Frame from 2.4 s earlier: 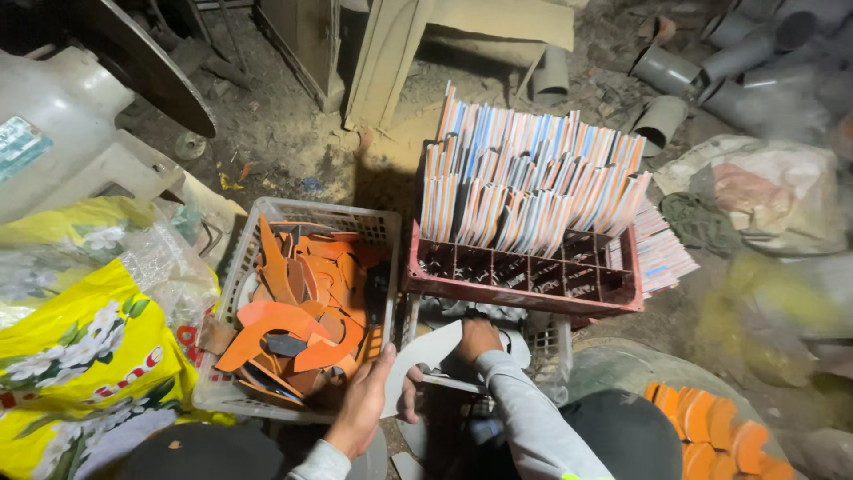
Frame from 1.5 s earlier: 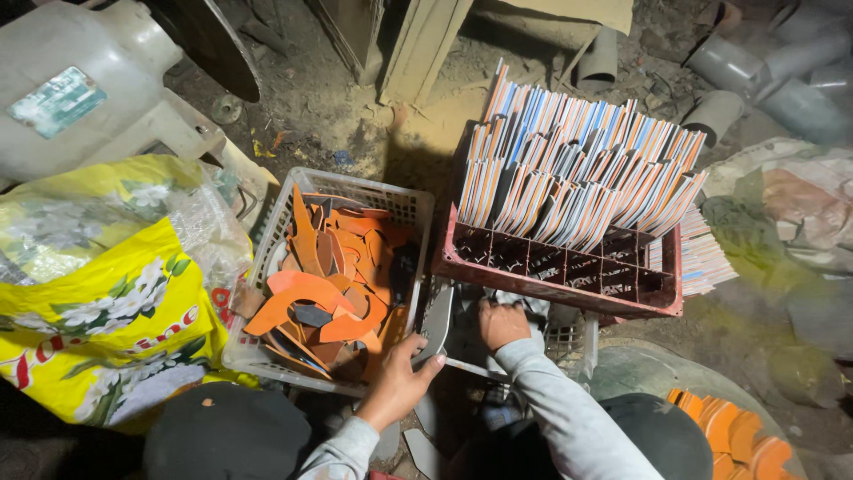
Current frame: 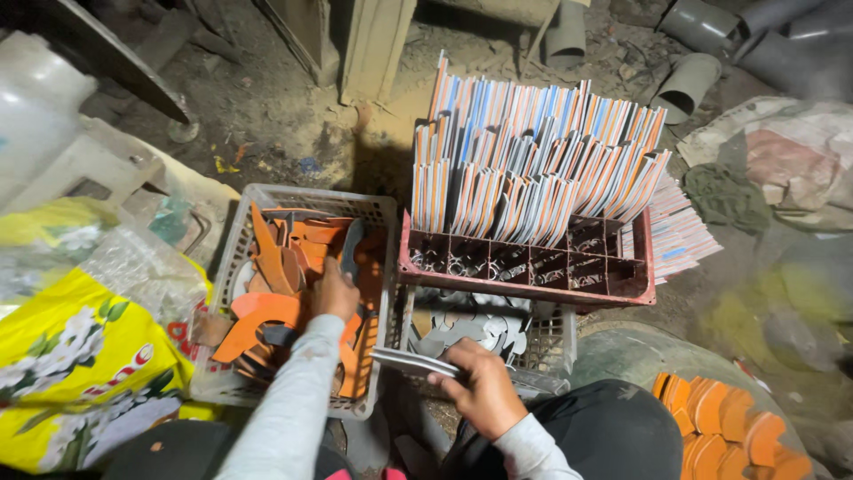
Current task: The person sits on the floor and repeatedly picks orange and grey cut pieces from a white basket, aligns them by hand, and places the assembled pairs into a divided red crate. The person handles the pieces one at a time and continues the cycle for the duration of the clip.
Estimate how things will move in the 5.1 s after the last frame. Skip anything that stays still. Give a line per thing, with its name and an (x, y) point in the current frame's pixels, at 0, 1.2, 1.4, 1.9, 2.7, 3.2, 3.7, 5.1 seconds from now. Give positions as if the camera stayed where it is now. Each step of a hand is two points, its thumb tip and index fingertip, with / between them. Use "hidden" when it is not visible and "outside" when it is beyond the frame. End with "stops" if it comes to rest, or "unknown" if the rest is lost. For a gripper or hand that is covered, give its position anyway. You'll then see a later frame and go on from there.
light grey curved cut pieces: (418, 363) (390, 366) (388, 374) (374, 370) (404, 370) (638, 215) (611, 207) hidden
dark grey curved cut piece: (350, 249) (391, 349) (391, 373) (376, 374) (405, 373) hidden hidden hidden
left hand: (348, 275)/(338, 267) (362, 349)/(370, 340) (367, 342)/(377, 337) (350, 331)/(364, 311) (414, 366)/(409, 332) (415, 362)/(409, 336) (429, 389)/(427, 364) (418, 408)/(414, 381)
right hand: (431, 377)/(444, 372) (399, 396)/(398, 373) (393, 401)/(403, 366) (385, 414)/(377, 361) (401, 403)/(412, 377) (647, 216)/(668, 221) (562, 228)/(584, 233) (483, 319)/(490, 314)

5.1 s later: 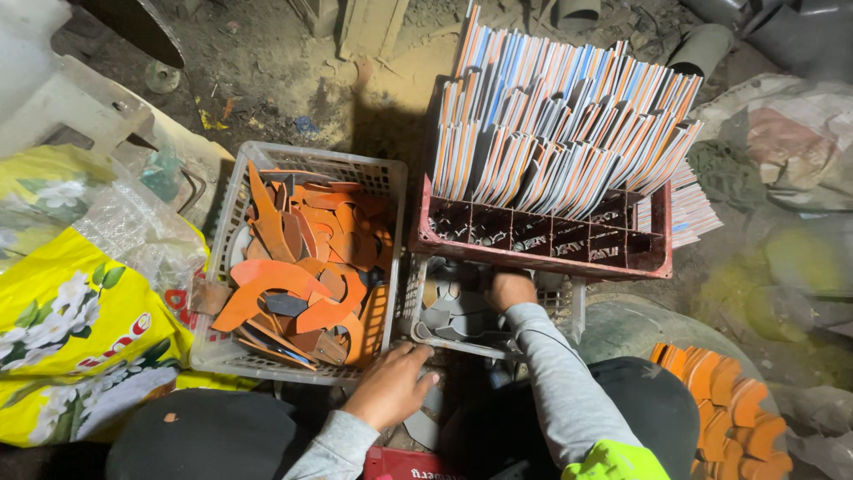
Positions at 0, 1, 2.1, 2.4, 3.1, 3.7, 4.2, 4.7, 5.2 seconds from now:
pair of grey curved cut pieces: hidden (493, 289) (553, 296) (482, 305) (384, 355) (388, 367) (398, 364) (424, 327) (452, 304)
orange curved cut piece: hidden hidden hidden hidden hidden hidden hidden (357, 244) (368, 311)
left hand: (432, 377)/(426, 351) (436, 348)/(431, 325) (497, 311)/(494, 296) (451, 307)/(455, 286) (353, 318)/(370, 290) (315, 268)/(311, 262) (368, 264)/(360, 256) (353, 260)/(352, 252) (363, 338)/(373, 320)
right hand: (488, 290)/(495, 285) (504, 304)/(510, 296) (575, 307)/(569, 299) (497, 326)/(511, 297) (398, 419)/(394, 363) (402, 407)/(401, 360) (424, 407)/(412, 360) (457, 353)/(447, 330) (473, 323)/(464, 313)

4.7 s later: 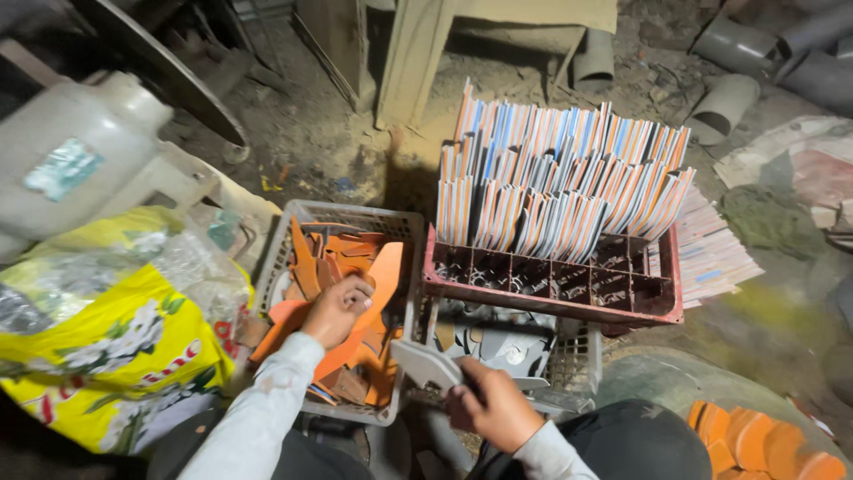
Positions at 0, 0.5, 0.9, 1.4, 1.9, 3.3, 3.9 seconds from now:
pair of grey curved cut pieces: (428, 365) (453, 343) (474, 329) (463, 328) (466, 329) (391, 367) (399, 378)
orange curved cut piece: (377, 288) (373, 346) (332, 314) (351, 331) hidden hidden hidden
orange curved cut piece: hidden hidden hidden hidden (362, 331) (389, 369) (396, 381)
left hand: (373, 302)/(372, 295) (367, 370)/(378, 355) (335, 345)/(329, 331) (356, 365)/(357, 336) (348, 339)/(349, 329) (367, 339)/(377, 322) (382, 343)/(395, 317)
right hand: (458, 392)/(450, 369) (472, 362)/(465, 352) (489, 351)/(483, 341) (480, 347)/(474, 337) (482, 350)/(477, 340) (412, 409)/(400, 365) (403, 444)/(401, 366)

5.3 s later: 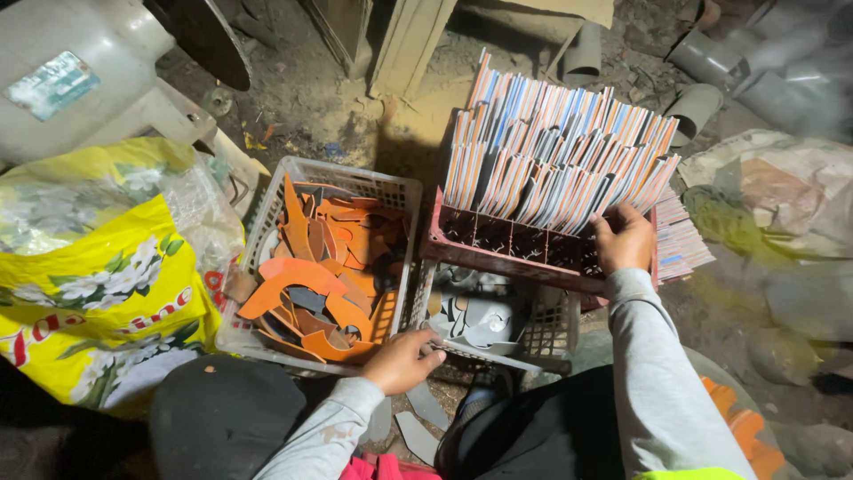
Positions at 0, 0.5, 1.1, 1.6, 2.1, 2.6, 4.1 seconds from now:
grey curved cut pieces: hidden hidden hidden (481, 300) (475, 338) (460, 298) (448, 304)
left hand: (442, 356)/(439, 341) (431, 367)/(427, 344) (429, 369)/(423, 348) (433, 355)/(428, 340) (460, 335)/(458, 304) (428, 288)/(426, 285) (438, 339)/(435, 321)
right hand: (592, 217)/(602, 217) (516, 314)/(516, 314) (487, 300)/(478, 295) (489, 327)/(487, 293) (475, 364)/(471, 344) (505, 332)/(520, 313) (485, 320)/(485, 293)

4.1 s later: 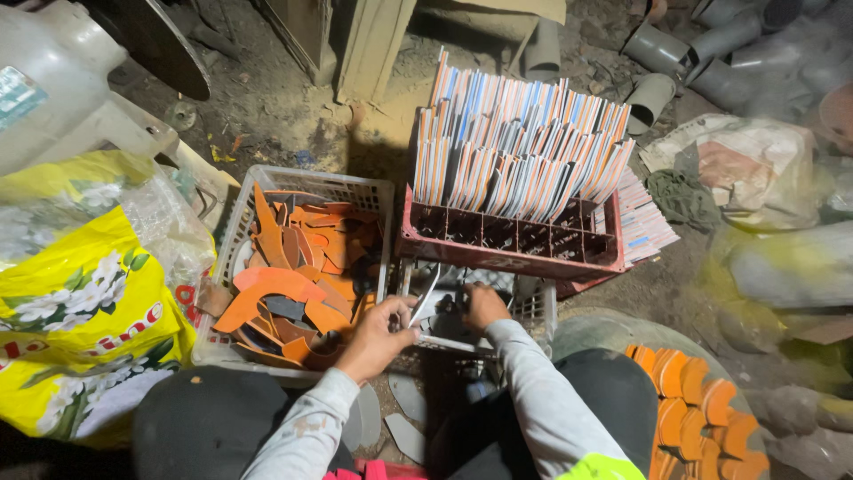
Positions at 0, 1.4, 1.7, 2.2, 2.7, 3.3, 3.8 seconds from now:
grey curved cut pieces: (425, 297) (415, 314) (428, 306) (419, 302) (404, 325) (379, 327) (383, 324)
orange curved cut piece: hidden hidden hidden (361, 288) (400, 362) (380, 328) (384, 326)
left hand: (418, 333)/(413, 316) (352, 271)/(352, 256) (350, 262)/(351, 258) (338, 269)/(339, 260) (358, 320)/(360, 299) (363, 305)/(369, 286) (373, 296)/(377, 276)
right hand: (465, 313)/(464, 287) (433, 333)/(437, 323) (445, 324)/(455, 324) (433, 319)/(438, 312) (418, 341)/(413, 319) (397, 355)/(387, 315) (394, 371)/(389, 313)

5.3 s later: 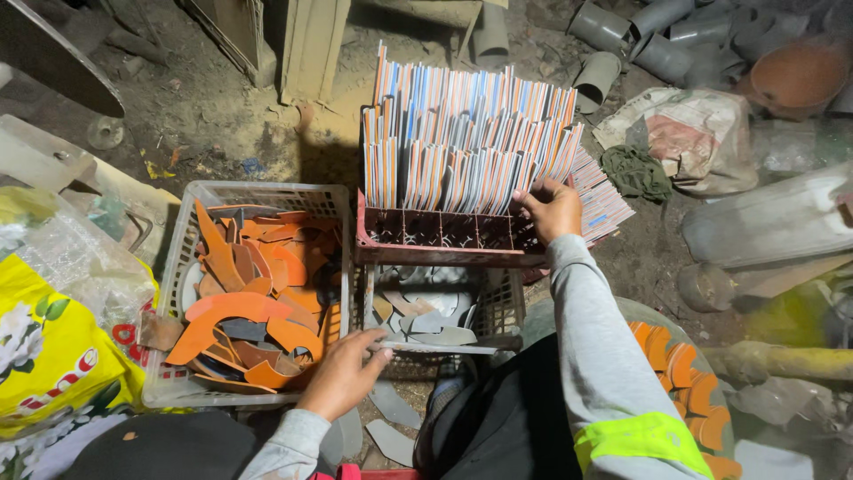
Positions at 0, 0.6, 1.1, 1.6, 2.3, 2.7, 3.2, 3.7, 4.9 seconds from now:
pair of grey curved cut pieces: hidden hidden hidden (442, 310) (363, 341) (350, 350) (351, 348) (357, 361) (400, 321)
left hand: (388, 352)/(384, 334) (386, 371)/(377, 344) (382, 372)/(375, 348) (390, 331)/(386, 304) (296, 293)/(325, 287) (321, 312)/(344, 307) (319, 298)/(316, 300) (305, 276)/(298, 270) (370, 414)/(367, 399)
right hand: (514, 192)/(528, 193) (468, 309)/(460, 301) (457, 312)/(457, 316) (463, 333)/(450, 314) (428, 369)/(390, 330) (359, 398)/(348, 346) (364, 385)/(355, 338) (370, 390)/(359, 348) (403, 329)/(382, 326)

